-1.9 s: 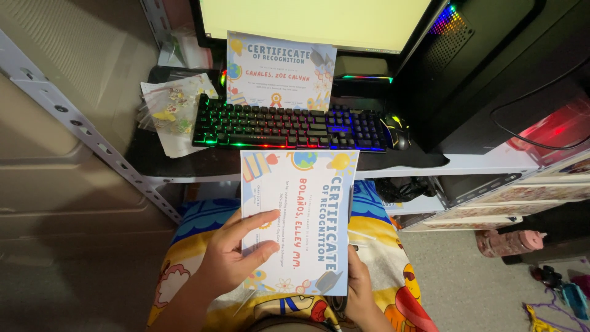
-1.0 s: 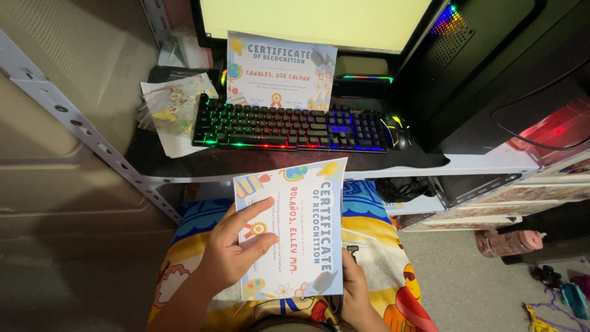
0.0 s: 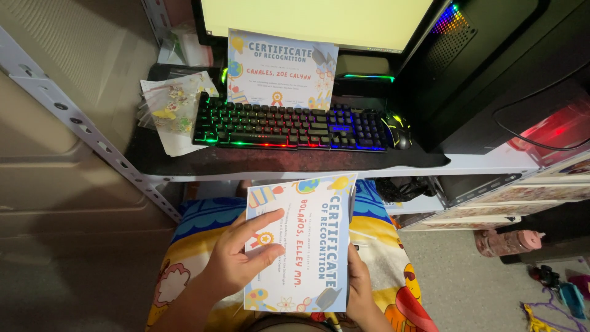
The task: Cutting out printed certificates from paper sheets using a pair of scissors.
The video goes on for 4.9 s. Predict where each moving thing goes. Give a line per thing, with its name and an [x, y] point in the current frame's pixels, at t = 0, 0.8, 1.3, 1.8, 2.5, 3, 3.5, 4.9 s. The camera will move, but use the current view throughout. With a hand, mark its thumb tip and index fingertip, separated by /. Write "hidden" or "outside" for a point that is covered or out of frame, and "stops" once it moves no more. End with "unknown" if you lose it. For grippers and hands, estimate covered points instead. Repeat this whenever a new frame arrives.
printed certificate for Bolaños, Elley: [299, 243] [300, 250] [300, 249] [299, 254] [288, 249] [287, 256] [289, 258] [302, 204]
black and white scissors: hidden hidden hidden hidden [355, 226] [349, 225] [356, 228] [395, 219]
left hand: [279, 250]/[281, 216] [281, 255]/[282, 221] [281, 257]/[283, 221] [281, 259]/[285, 225] outside unknown
right hand: [328, 268]/[331, 232] [328, 266]/[333, 237] [330, 264]/[333, 238] [330, 263]/[333, 238] [323, 258]/[331, 239] [325, 254]/[332, 234] [330, 254]/[339, 234] [353, 233]/[372, 215]

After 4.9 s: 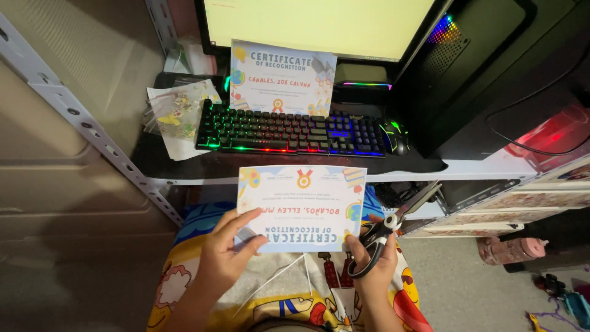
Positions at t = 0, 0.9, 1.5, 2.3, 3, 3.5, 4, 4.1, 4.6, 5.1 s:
printed certificate for Bolaños, Elley: [301, 208] [265, 182] stops
black and white scissors: [392, 223] [341, 248] stops
left hand: [263, 241]/[261, 213] [226, 228]/[212, 206] stops
right hand: [351, 237]/[370, 219] [343, 288]/[320, 255] stops

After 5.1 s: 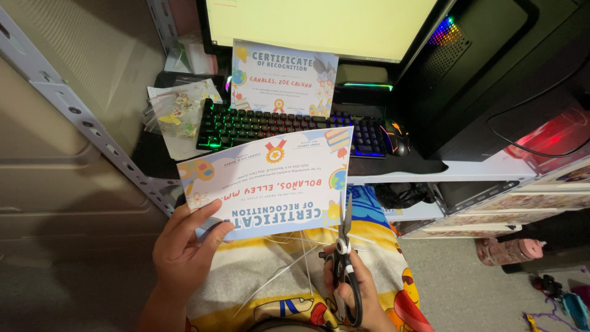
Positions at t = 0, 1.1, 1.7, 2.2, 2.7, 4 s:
printed certificate for Bolaños, Elley: [268, 184] [266, 184] [265, 184] [265, 185] [266, 185] [277, 196]
left hand: [228, 227]/[215, 206] [228, 229]/[214, 206] [227, 229]/[213, 207] [227, 230]/[214, 207] [228, 230]/[214, 207] [235, 238]/[224, 213]
right hand: [343, 285]/[324, 250] [341, 281]/[323, 252] [338, 280]/[322, 253] [337, 278]/[322, 253] stops

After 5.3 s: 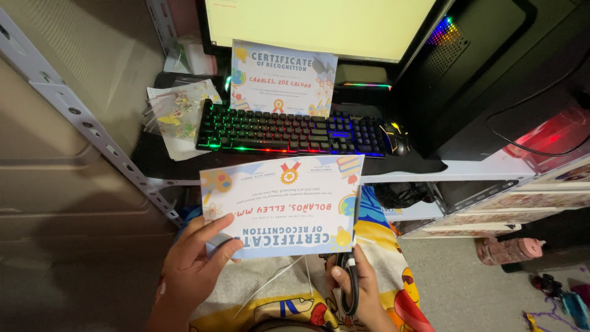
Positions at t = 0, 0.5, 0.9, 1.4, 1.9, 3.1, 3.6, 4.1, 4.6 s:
printed certificate for Bolaños, Elley: [281, 207] [278, 203] [279, 210] [284, 217] [283, 217] [290, 226] stops
black and white scissors: [348, 257] [345, 257] [346, 262] [349, 269] [348, 269] [352, 280] [349, 279] [349, 287] [350, 290]
left hand: [237, 247]/[229, 219] [235, 244]/[226, 214] [236, 247]/[231, 221] [240, 253]/[236, 226] [240, 252]/[235, 226] [244, 258]/[241, 234] [245, 259]/[241, 233] [245, 261]/[243, 236] [246, 265]/[242, 230]
right hand: [334, 267]/[334, 236] [331, 272]/[334, 238] [332, 270]/[334, 239] [335, 266]/[335, 242] [334, 265]/[334, 240] [341, 266]/[342, 234] [340, 267]/[339, 237] [343, 273]/[346, 234] [344, 274]/[346, 237]

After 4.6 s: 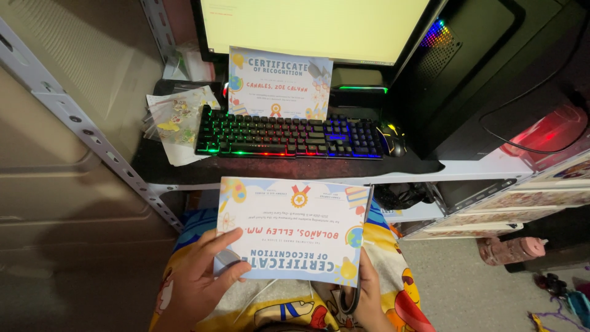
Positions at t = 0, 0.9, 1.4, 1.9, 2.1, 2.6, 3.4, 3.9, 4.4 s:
printed certificate for Bolaños, Elley: [291, 231] [301, 252] [302, 245] [280, 197] [265, 176] stops
black and white scissors: [349, 291] [395, 238] [361, 231] [356, 233] [332, 258] [328, 260] stops
left hand: [245, 267]/[240, 233] [248, 258]/[257, 241] [270, 239]/[253, 180] [261, 239]/[259, 208] [253, 226]/[245, 192] [256, 222]/[245, 186] [256, 226]/[246, 190] stops
right hand: [343, 275]/[345, 238] [367, 266]/[375, 234] [330, 259]/[343, 237] [337, 267]/[332, 241] [333, 301]/[312, 261] stops

